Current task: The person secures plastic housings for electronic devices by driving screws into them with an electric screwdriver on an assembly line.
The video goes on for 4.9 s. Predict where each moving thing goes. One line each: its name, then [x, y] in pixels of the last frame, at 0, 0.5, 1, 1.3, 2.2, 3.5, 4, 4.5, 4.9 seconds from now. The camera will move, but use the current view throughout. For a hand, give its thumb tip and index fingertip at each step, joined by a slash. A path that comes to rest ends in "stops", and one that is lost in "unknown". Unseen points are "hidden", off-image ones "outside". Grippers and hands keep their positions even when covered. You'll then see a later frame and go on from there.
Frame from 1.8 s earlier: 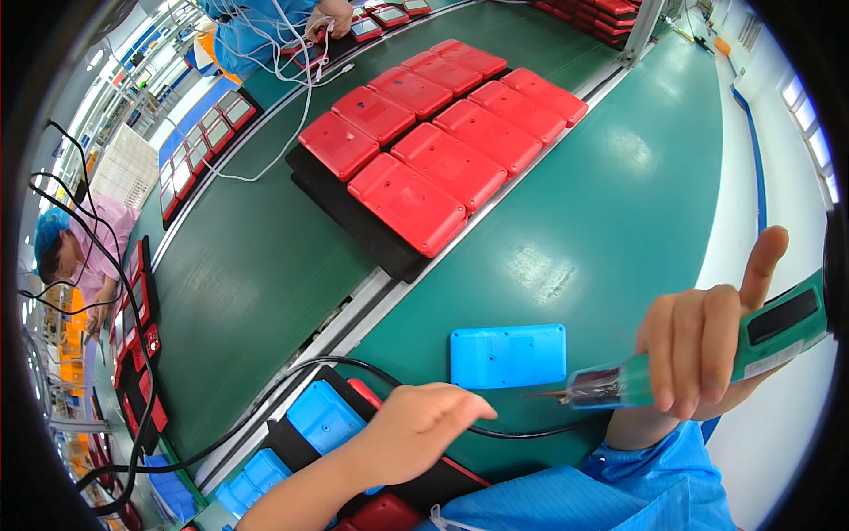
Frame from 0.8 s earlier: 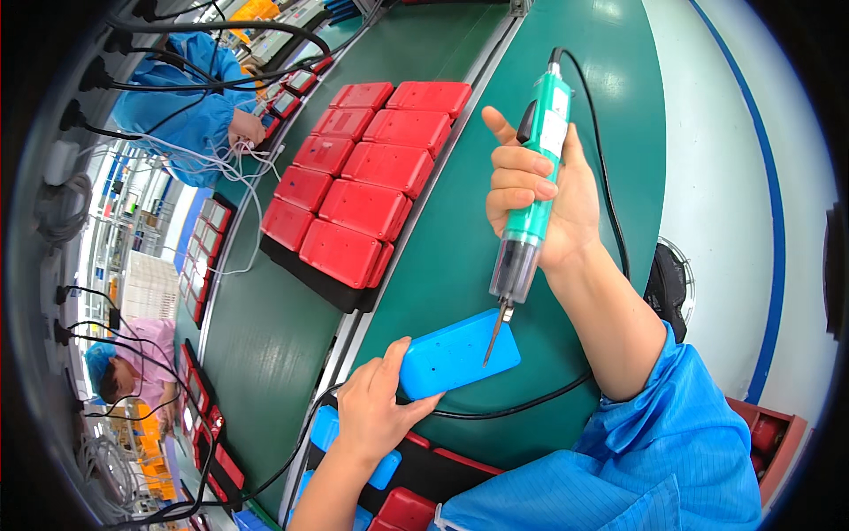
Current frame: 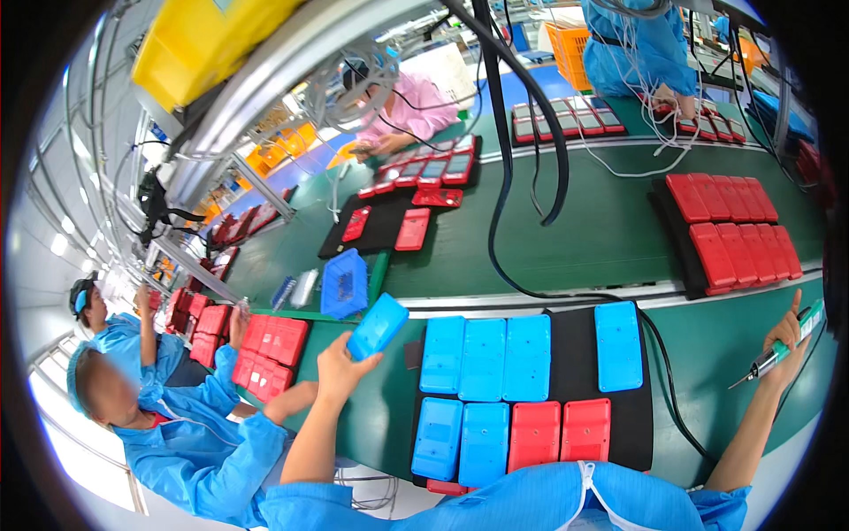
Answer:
green electric screwdriver: [785, 345] [802, 391] [741, 389] [700, 387] [635, 377] [593, 348] [602, 367] [630, 346] [645, 367]
blue plastic device housing: [378, 327] [294, 347] stops
left hand: [378, 356]/[355, 342] [363, 324]/[373, 320] [419, 359]/[434, 348] [443, 359]/[459, 365] [461, 393]/[477, 395] [538, 406]/[536, 392] [542, 411]/[539, 402] [542, 421]/[535, 409] [540, 431]/[544, 409]

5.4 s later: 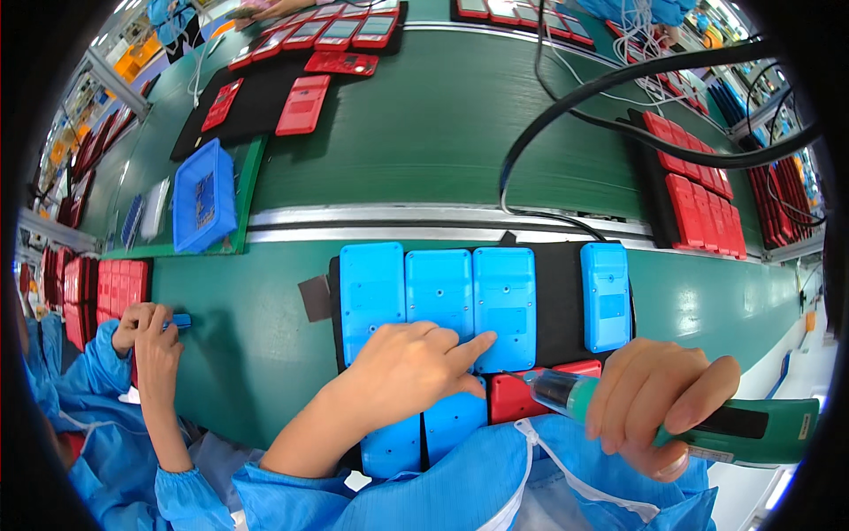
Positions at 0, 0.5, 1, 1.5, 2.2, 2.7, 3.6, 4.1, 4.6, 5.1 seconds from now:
green electric screwdriver: [670, 416] [604, 442] [551, 471] [546, 502] [651, 452] [707, 432] [680, 368] [683, 365] [657, 305] [594, 189]
left hand: [470, 391]/[481, 338] [472, 398]/[484, 337] [482, 397]/[488, 338] [482, 383]/[484, 334] [289, 352]/[301, 329] [331, 340]/[356, 338] [481, 368]/[460, 358] [476, 371]/[464, 357] [461, 336]/[448, 283] [451, 329]/[423, 253]
right hand: [659, 470]/[685, 408] [563, 495]/[597, 437] [491, 483]/[536, 447] [466, 452]/[480, 463] [684, 457]/[699, 406] [743, 443]/[748, 391] [716, 411]/[726, 360] [691, 425]/[713, 368] [664, 361]/[681, 304] [579, 210]/[603, 171]

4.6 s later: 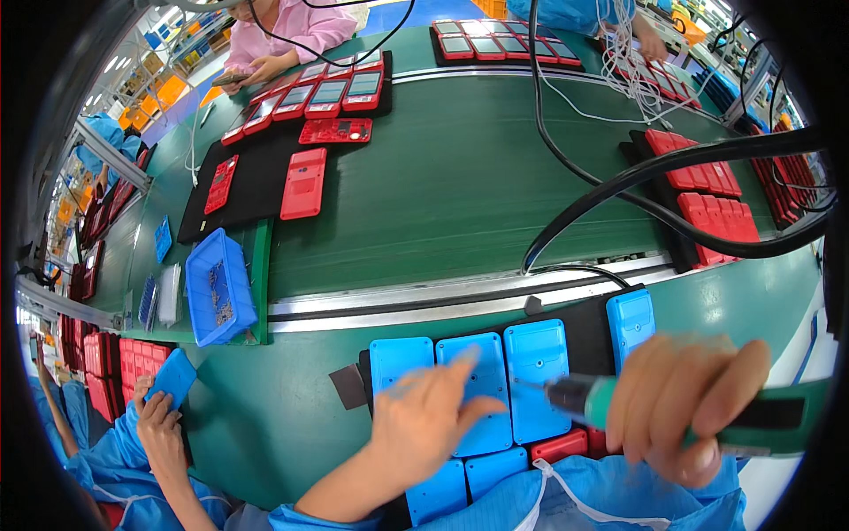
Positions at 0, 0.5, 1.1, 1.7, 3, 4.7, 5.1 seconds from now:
green electric screwdriver: [690, 414] [640, 335] [610, 305] [618, 310] [767, 351] [760, 354] [745, 423]
left hand: [499, 412]/[481, 367] [488, 405]/[451, 336] [483, 409]/[448, 335] [487, 420]/[451, 337] [524, 298]/[527, 274] [292, 436]/[292, 417] [320, 464]/[332, 463]
right hand: [690, 467]/[712, 407] [628, 385]/[646, 294] [535, 362]/[582, 272] [530, 362]/[572, 287] [719, 401]/[724, 364] [793, 341]/[789, 318] [783, 430]/[788, 393]

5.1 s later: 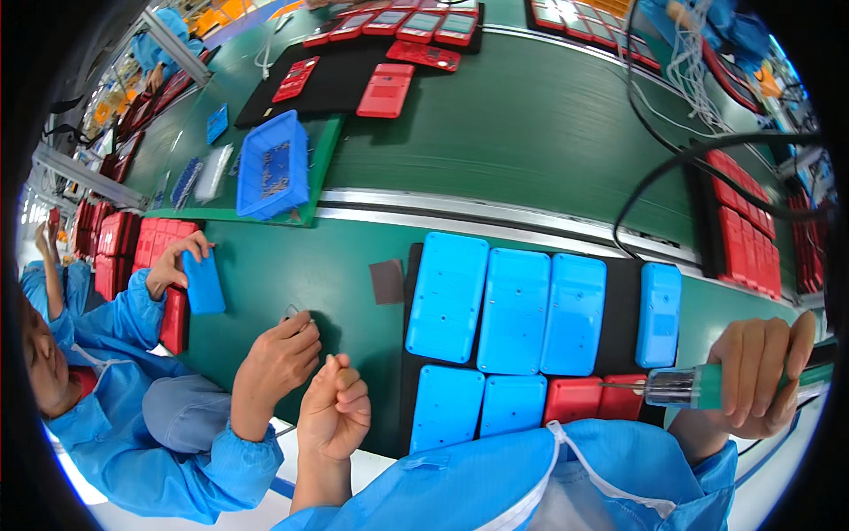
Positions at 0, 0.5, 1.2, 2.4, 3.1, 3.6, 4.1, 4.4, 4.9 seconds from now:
green electric screwdriver: [756, 380] [739, 452] [733, 481] [741, 484] [724, 510] [728, 507] [763, 420] [759, 404] [758, 402]
left hand: [331, 357]/[346, 357] [335, 395]/[350, 394] [522, 473]/[524, 484] [567, 446]/[584, 451] [601, 477]/[601, 470] [606, 482]/[609, 464] [603, 441]/[613, 406] stops
right hand: [789, 390]/[793, 363] [776, 449]/[780, 428] [761, 480]/[761, 464] [766, 481]/[767, 474] [737, 522]/[746, 506] outside/[737, 512] [766, 425]/[771, 402] [764, 415]/[768, 390] [756, 417]/[762, 385]

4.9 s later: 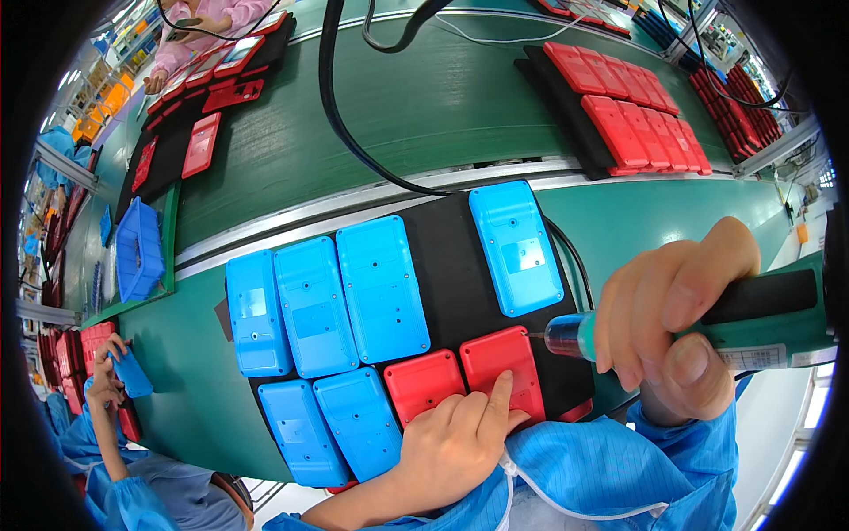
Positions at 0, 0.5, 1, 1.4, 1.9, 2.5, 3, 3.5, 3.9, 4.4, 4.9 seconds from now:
green electric screwdriver: [690, 329] [675, 320] [677, 351] [663, 328] [692, 286] [727, 434] [726, 508] [723, 507] [730, 520] [733, 469] outside
left hand: [517, 419]/[507, 377] [517, 414]/[505, 370] [519, 415]/[507, 370] [517, 418]/[501, 364] [522, 410]/[501, 356] [451, 338]/[486, 341] [472, 357]/[498, 366] [477, 363]/[503, 372] [467, 361]/[496, 375] [459, 362]/[484, 399] [439, 369]/[476, 401]
right hand: [690, 367]/[693, 289] [654, 368]/[674, 281] [616, 432]/[650, 350] [618, 360]/[649, 301] [602, 317]/[630, 277] [754, 427]/[752, 397] [754, 490]/[751, 489] unknown

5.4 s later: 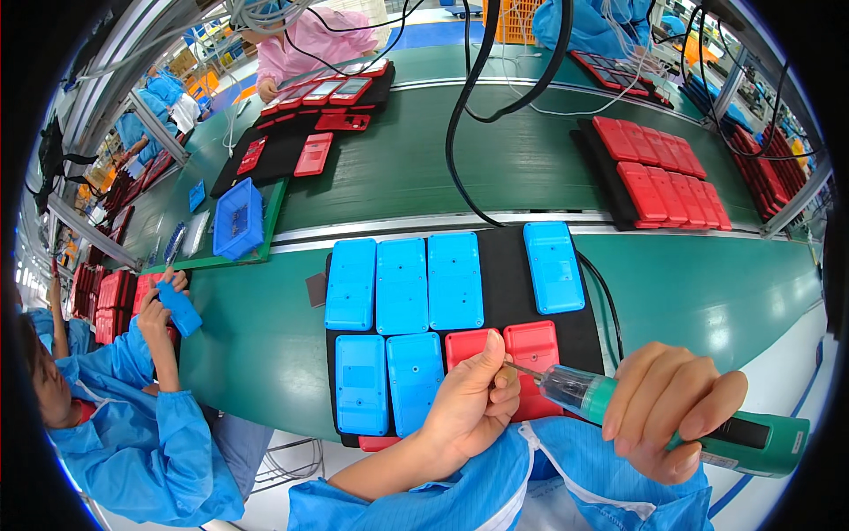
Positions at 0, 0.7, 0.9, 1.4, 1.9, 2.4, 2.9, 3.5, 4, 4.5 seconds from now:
green electric screwdriver: [663, 418] [656, 421] [660, 425] [673, 353] [618, 322] [593, 310] [557, 291] [586, 340] [598, 323] [569, 304]
left hand: [485, 329]/[500, 372] [486, 329]/[495, 376] [491, 340]/[502, 378] [440, 368]/[471, 360] [507, 411]/[519, 414] [542, 406]/[534, 394] [532, 397]/[528, 371] [507, 376]/[507, 346] [498, 371]/[489, 345] [516, 410]/[528, 377]
right hand: [689, 467]/[696, 421] [679, 477]/[687, 429] [679, 470]/[682, 424] [711, 368]/[712, 326] [587, 330]/[609, 297] [571, 329]/[595, 288] [544, 297]/[567, 267] [615, 387]/[635, 328] [624, 335]/[637, 295] [536, 342]/[562, 285]

